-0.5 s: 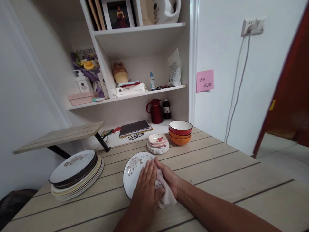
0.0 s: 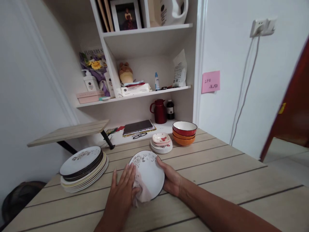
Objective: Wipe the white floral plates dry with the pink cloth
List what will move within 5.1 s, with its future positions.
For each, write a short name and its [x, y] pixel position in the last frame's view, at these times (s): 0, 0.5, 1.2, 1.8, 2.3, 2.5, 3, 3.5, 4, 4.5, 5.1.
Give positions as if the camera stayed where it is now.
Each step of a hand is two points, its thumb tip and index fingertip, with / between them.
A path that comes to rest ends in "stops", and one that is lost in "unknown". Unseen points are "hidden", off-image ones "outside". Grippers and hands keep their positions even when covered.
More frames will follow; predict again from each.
white floral plate: [146, 175] [146, 174] [146, 174] [149, 172] [147, 173] [145, 177] [151, 168] [144, 179] [151, 167] [148, 177] [149, 173]
pink cloth: [140, 189] [152, 173] [155, 190] [148, 175] [144, 169] [143, 164] [150, 171] [144, 166] [153, 174] [144, 170] [148, 175]
left hand: [134, 185]/[138, 168] [150, 167]/[144, 152] [155, 182]/[154, 163] [138, 177]/[146, 165] [149, 175]/[143, 159] [149, 174]/[150, 162] [150, 182]/[160, 172] [141, 172]/[145, 159] [154, 181]/[160, 172] [144, 173]/[142, 161] [146, 178]/[153, 171]
right hand: [155, 157]/[144, 163] [155, 157]/[144, 160] [157, 158]/[146, 162] [159, 157]/[147, 160] [158, 158]/[147, 161] [156, 160]/[145, 164] [162, 154]/[149, 159] [155, 159]/[144, 165] [162, 153]/[150, 157] [157, 157]/[146, 162] [159, 156]/[147, 160]

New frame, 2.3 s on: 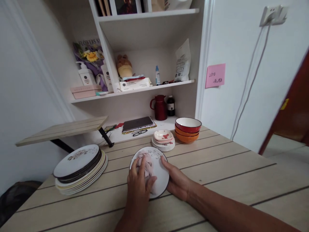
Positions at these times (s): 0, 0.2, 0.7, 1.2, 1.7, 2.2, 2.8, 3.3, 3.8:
white floral plate: [149, 173] [147, 177] [153, 167] [147, 179] [153, 166] [150, 177] [151, 172] [149, 178] [145, 181]
pink cloth: [146, 168] [145, 163] [152, 170] [145, 165] [155, 173] [145, 169] [150, 175] [137, 168] [135, 163]
left hand: [151, 175]/[145, 158] [151, 174]/[152, 161] [152, 182]/[162, 171] [142, 171]/[146, 158] [157, 181]/[163, 171] [145, 173]/[143, 160] [148, 178]/[155, 170] [133, 170]/[135, 166] [147, 173]/[144, 158]
right hand: [161, 157]/[148, 160] [159, 159]/[147, 163] [164, 152]/[151, 157] [158, 158]/[146, 164] [165, 151]/[152, 155] [160, 156]/[148, 161] [162, 154]/[149, 159] [159, 158]/[148, 164] [157, 160]/[145, 166]

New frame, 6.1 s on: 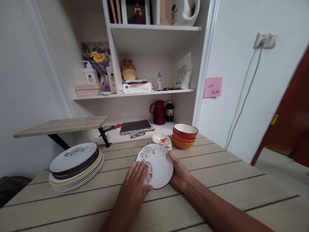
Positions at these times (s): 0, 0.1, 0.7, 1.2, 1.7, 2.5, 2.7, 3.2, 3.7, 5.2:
white floral plate: [155, 166] [153, 169] [148, 174] [148, 178] [147, 182] [145, 184] [141, 190] [142, 189] [140, 195] [143, 188]
pink cloth: [145, 172] [142, 170] [157, 176] [143, 187] [145, 194] [142, 182] [140, 174] [141, 171] [140, 175] [132, 184]
left hand: [152, 187]/[150, 167] [148, 184]/[145, 165] [163, 198]/[160, 171] [142, 185]/[147, 174] [143, 186]/[143, 165] [140, 190]/[141, 178] [139, 188]/[139, 173] [147, 194]/[151, 176] [139, 187]/[138, 178] [126, 186]/[133, 177]
right hand: [168, 151]/[155, 153] [165, 153]/[152, 156] [161, 156]/[147, 161] [160, 157]/[147, 162] [159, 160]/[145, 166] [157, 163]/[144, 170] [153, 167]/[142, 173] [154, 164]/[141, 172] [152, 167]/[139, 175] [154, 165]/[142, 172]

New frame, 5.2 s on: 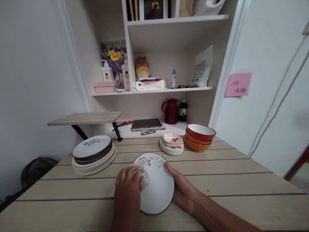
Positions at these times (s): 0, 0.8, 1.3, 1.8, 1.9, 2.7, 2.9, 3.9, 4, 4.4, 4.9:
white floral plate: [152, 183] [158, 170] [158, 170] [153, 178] [151, 181] [153, 180] [154, 179] [155, 175] [157, 171] [154, 178] [155, 174]
pink cloth: [141, 177] [153, 172] [149, 170] [153, 173] [152, 169] [148, 170] [145, 166] [142, 170] [145, 175] [151, 175] [143, 171]
left hand: [136, 178]/[142, 171] [156, 180]/[168, 174] [146, 171]/[151, 167] [158, 180]/[164, 174] [154, 174]/[160, 166] [153, 174]/[157, 162] [145, 170]/[149, 161] [142, 171]/[145, 163] [146, 175]/[149, 166] [157, 182]/[163, 166] [143, 174]/[146, 163]
right hand: [165, 162]/[151, 167] [171, 154]/[158, 158] [170, 156]/[158, 157] [166, 160]/[154, 163] [164, 161]/[152, 163] [166, 160]/[152, 163] [166, 160]/[153, 163] [167, 159]/[154, 162] [170, 158]/[157, 159] [167, 160]/[153, 163] [169, 159]/[156, 160]

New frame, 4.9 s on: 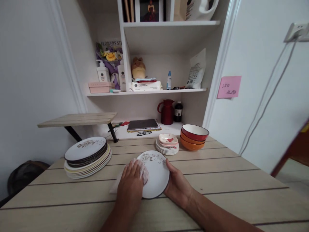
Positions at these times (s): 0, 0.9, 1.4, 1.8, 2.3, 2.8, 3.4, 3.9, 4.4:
white floral plate: [151, 175] [145, 184] [159, 166] [148, 185] [157, 169] [151, 183] [159, 170] [150, 187] [153, 179]
pink cloth: [139, 173] [154, 183] [142, 177] [139, 170] [151, 180] [143, 172] [143, 177] [145, 173] [150, 182]
left hand: [139, 175]/[142, 164] [159, 189]/[166, 173] [146, 180]/[152, 170] [150, 176]/[149, 161] [160, 192]/[164, 177] [155, 180]/[155, 163] [151, 181]/[153, 169] [155, 182]/[157, 165] [161, 194]/[166, 177]
right hand: [164, 159]/[152, 161] [161, 163]/[148, 168] [171, 154]/[161, 155] [160, 163]/[148, 166] [169, 155]/[156, 157] [162, 161]/[150, 165] [170, 153]/[158, 156] [162, 161]/[149, 167] [166, 158]/[151, 165]

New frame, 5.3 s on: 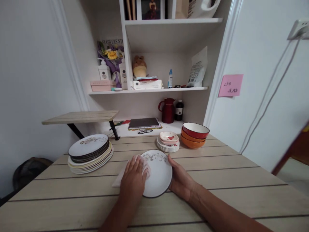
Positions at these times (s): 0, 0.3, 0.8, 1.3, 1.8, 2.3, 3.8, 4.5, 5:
white floral plate: [154, 173] [155, 172] [150, 180] [150, 179] [155, 173] [153, 176] [151, 178] [155, 169] [153, 173]
pink cloth: [138, 169] [146, 174] [139, 167] [155, 177] [145, 173] [156, 178] [153, 170] [150, 175] [144, 171]
left hand: [146, 170]/[144, 160] [154, 177]/[155, 164] [148, 168]/[146, 155] [166, 189]/[169, 169] [152, 177]/[154, 165] [166, 189]/[169, 169] [156, 181]/[162, 171] [156, 180]/[159, 175] [148, 172]/[148, 163]
right hand: [166, 156]/[154, 159] [167, 156]/[155, 158] [163, 159]/[150, 163] [164, 157]/[151, 165] [166, 156]/[155, 159] [165, 157]/[153, 163] [165, 156]/[152, 162] [169, 154]/[156, 157] [165, 156]/[152, 159]

